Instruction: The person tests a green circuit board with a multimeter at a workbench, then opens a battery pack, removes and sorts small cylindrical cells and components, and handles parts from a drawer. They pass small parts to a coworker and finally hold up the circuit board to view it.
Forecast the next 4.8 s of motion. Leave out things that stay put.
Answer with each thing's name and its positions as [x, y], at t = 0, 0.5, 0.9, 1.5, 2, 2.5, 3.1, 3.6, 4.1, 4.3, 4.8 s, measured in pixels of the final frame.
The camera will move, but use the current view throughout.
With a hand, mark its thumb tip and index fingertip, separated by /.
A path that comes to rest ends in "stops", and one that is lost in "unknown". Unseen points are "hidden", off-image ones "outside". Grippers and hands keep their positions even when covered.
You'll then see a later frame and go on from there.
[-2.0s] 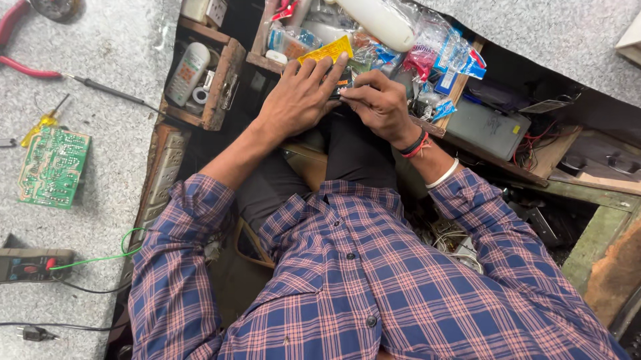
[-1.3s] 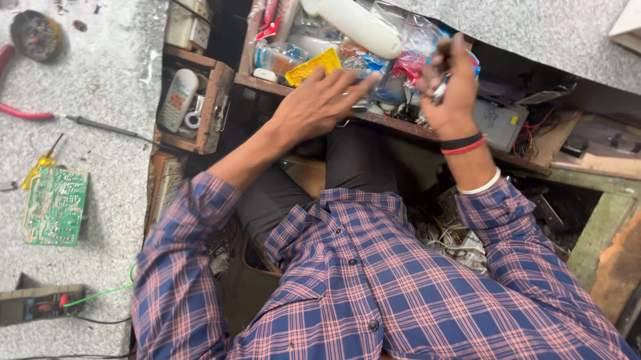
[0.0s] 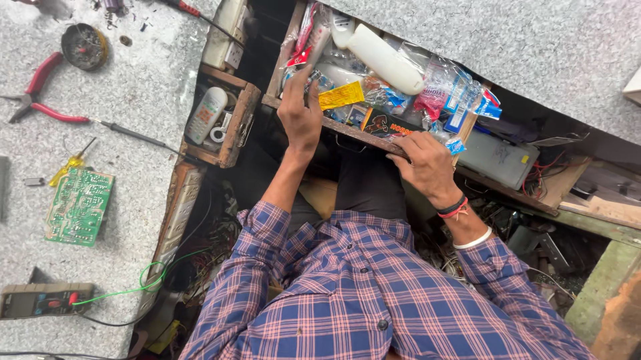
shrink-wrapped pack of small batteries: [307, 85] [302, 81] [295, 68] [311, 92] [330, 59] [321, 83] hidden hidden hidden hidden hidden
long white remote control: [386, 59] [384, 49] [315, 65] [355, 56] [355, 56] [355, 56] [358, 58] [347, 52] [339, 47] [339, 47] hidden
small yellow packet: [340, 96] [340, 96] [340, 96] [340, 96] [340, 96] [340, 96] [366, 94] [324, 75] stops
clear plastic wrapper with blue-red print: [461, 90] [477, 88] [409, 93] [402, 109] [407, 92] [402, 71] [405, 73] [393, 79] [409, 103] [414, 96] [414, 96]
wide wooden drawer of remotes and packets: [373, 88] [380, 80] [380, 80] [380, 80] [380, 80] [380, 80] [380, 80] [380, 80] [380, 80] [380, 80] [385, 76]
left hand: [315, 82]/[308, 65] [310, 73]/[306, 60] [299, 66]/[290, 49] [318, 86]/[316, 74] [325, 60]/[322, 45] [315, 72]/[321, 61] [364, 84]/[353, 68] [383, 96]/[373, 43] [377, 84]/[370, 73] [373, 80]/[368, 73] [380, 70]/[369, 64]
right hand: [391, 158]/[395, 142] [394, 97]/[406, 70] [328, 83]/[325, 52] [394, 154]/[413, 116] [417, 152]/[425, 125] [401, 121]/[413, 89] [402, 103]/[409, 85] [387, 108]/[390, 87] [396, 140]/[398, 152] [370, 146]/[358, 148] [351, 110]/[350, 104]

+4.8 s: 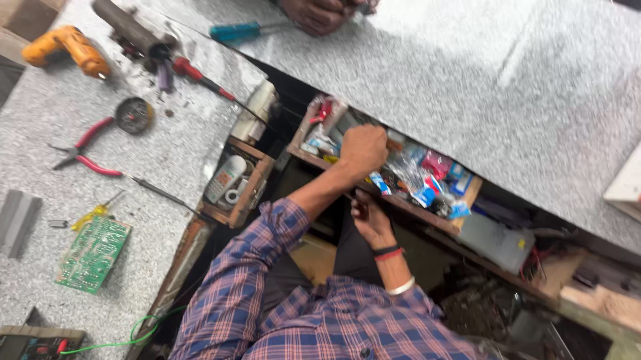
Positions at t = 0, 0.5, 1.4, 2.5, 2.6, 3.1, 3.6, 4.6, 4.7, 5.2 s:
shrink-wrapped pack of small batteries: hidden hidden [239, 150] [138, 167] [149, 172] [160, 182] [148, 164] [160, 163] [164, 160] [150, 131]
wide wooden drawer of remotes and packets: [386, 168] [368, 156] [50, 127] stops
left hand: [385, 149]/[375, 142] [369, 155]/[360, 132] [248, 142]/[253, 145] [138, 163]/[145, 152] [144, 170]/[152, 157] [156, 175]/[170, 163] [140, 160]/[144, 143] [161, 163]/[146, 146] [163, 160]/[144, 140] [138, 143]/[127, 127]
right hand: [356, 182]/[356, 176] [357, 217]/[365, 211] [395, 224]/[396, 219] [134, 163]/[117, 150] [142, 165]/[131, 155] [151, 165]/[142, 163] [234, 7]/outside [166, 155]/[164, 152] [171, 152]/[173, 150] [165, 134]/[169, 142]

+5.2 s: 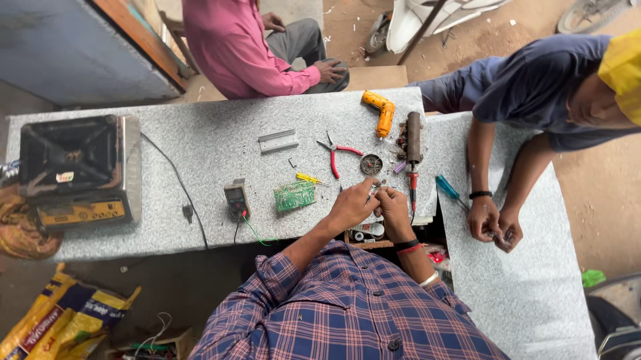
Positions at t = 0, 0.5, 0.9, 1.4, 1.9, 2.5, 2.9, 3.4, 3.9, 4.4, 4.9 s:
shrink-wrapped pack of small batteries: [377, 189] [368, 192] [351, 182] [337, 186] [331, 183] [350, 193] [373, 206] [369, 208] [382, 223] [377, 223] [371, 218]
left hand: [375, 198]/[374, 182] [373, 197]/[369, 184] [356, 183]/[358, 178] [338, 174]/[340, 171] [332, 173]/[335, 170] [354, 184]/[356, 182] [378, 200]/[382, 198] [377, 202]/[383, 201] [389, 217]/[394, 217] [383, 217]/[387, 217] [379, 210]/[383, 210]
right hand: [376, 191]/[372, 194] [375, 190]/[375, 194] [389, 230]/[392, 229] [398, 260]/[389, 246] [396, 270]/[390, 259] [395, 288]/[393, 280] [380, 286]/[380, 283] [363, 296]/[364, 297] [366, 290]/[365, 292] [368, 295]/[367, 299] [380, 293]/[379, 298]

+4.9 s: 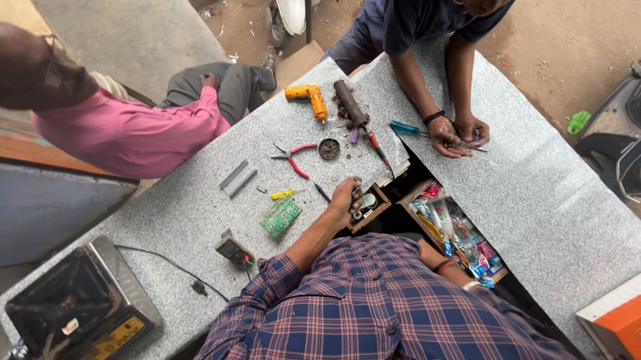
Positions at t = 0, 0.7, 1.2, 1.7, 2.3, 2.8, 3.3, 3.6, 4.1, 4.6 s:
shrink-wrapped pack of small batteries: [357, 194] [347, 177] hidden hidden hidden [332, 165] [310, 180] [294, 194] stops
folded green-yellow banknotes: hidden [412, 139] [364, 156] [348, 148] [330, 142] [348, 127] [372, 110] [422, 100] [427, 104] [442, 108]
left hand: [359, 183]/[363, 181] [349, 169]/[351, 162] [359, 157]/[358, 157] [346, 153]/[346, 158] [334, 149]/[332, 153] [329, 148]/[337, 146] [304, 168]/[311, 166] [288, 183]/[295, 180] stops
right hand: [406, 250]/[407, 254] [410, 134]/[398, 125] [367, 145]/[357, 137] [378, 141]/[359, 144] [356, 142]/[352, 138] [361, 127]/[359, 120] [379, 107]/[381, 105] [423, 99]/[428, 98] [427, 102]/[432, 101] [441, 109]/[444, 114]

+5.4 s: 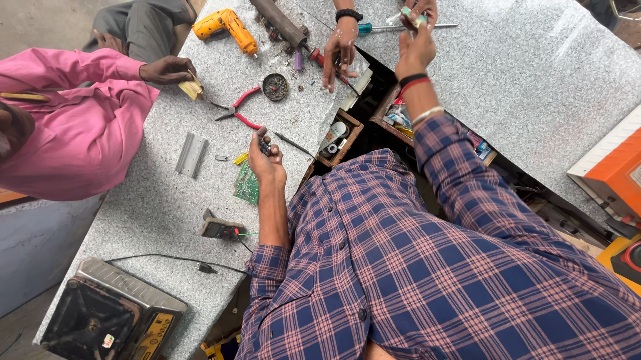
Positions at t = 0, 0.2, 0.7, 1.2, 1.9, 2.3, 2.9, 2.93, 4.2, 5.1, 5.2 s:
shrink-wrapped pack of small batteries: [265, 147] [268, 147] [275, 152] [269, 159] [324, 118] [332, 124] [326, 109] [324, 108] [340, 106] [346, 108] [349, 108]
folded green-yellow banknotes: [414, 17] [424, 40] stops
single small battery: hidden hidden [328, 96] [326, 107] [344, 113] [355, 117] [363, 93] [363, 95] hidden hidden hidden
left hand: [253, 134]/[262, 129] [256, 137]/[265, 130] [263, 141]/[273, 135] [259, 149]/[267, 143] [329, 118]/[300, 90] [336, 130]/[313, 97] [323, 109]/[328, 95] [321, 108]/[326, 94] [332, 108]/[334, 106] [342, 111]/[343, 109] [343, 112]/[345, 111]
right hand: [430, 11]/[420, 14] [387, 58]/[378, 66] [341, 95]/[346, 93] [313, 111]/[316, 106] [355, 109]/[351, 112] [339, 123]/[337, 114] [363, 96]/[346, 83] [374, 88]/[350, 80] [338, 121]/[336, 95] [343, 119]/[344, 99] [345, 117]/[346, 101]

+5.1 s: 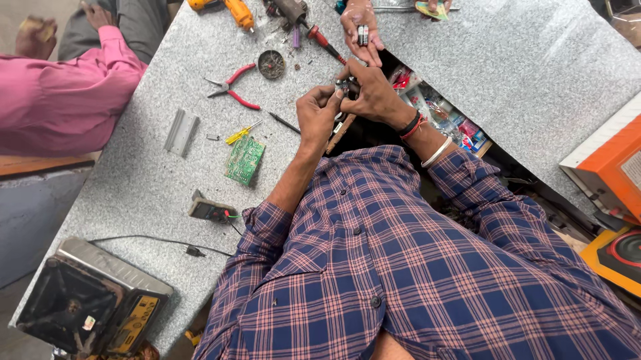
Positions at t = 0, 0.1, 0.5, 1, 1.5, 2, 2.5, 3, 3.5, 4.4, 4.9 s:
shrink-wrapped pack of small batteries: [344, 88] [347, 88] [348, 90] [349, 88] [341, 94] [347, 87] [346, 78] [340, 86] [331, 76] [280, 120] [275, 139]
single small battery: hidden hidden [363, 79] hidden hidden hidden hidden hidden hidden [345, 95] [342, 91]
left hand: [339, 91]/[340, 89] [340, 93]/[342, 92] [345, 92]/[349, 92] [348, 95]/[343, 85] [350, 100]/[337, 95] [346, 89]/[343, 81] [343, 82]/[339, 72] [341, 87]/[337, 75] [325, 68]/[326, 65] [272, 111]/[275, 106] [268, 129]/[269, 123]
right hand: [340, 98]/[342, 77] [342, 96]/[344, 79] [349, 82]/[349, 79] [350, 84]/[352, 85] [345, 81]/[345, 91] [352, 72]/[350, 86] [345, 86]/[347, 76] [340, 97]/[344, 84] [339, 74]/[342, 82] [334, 95]/[342, 84] [328, 87]/[334, 80]

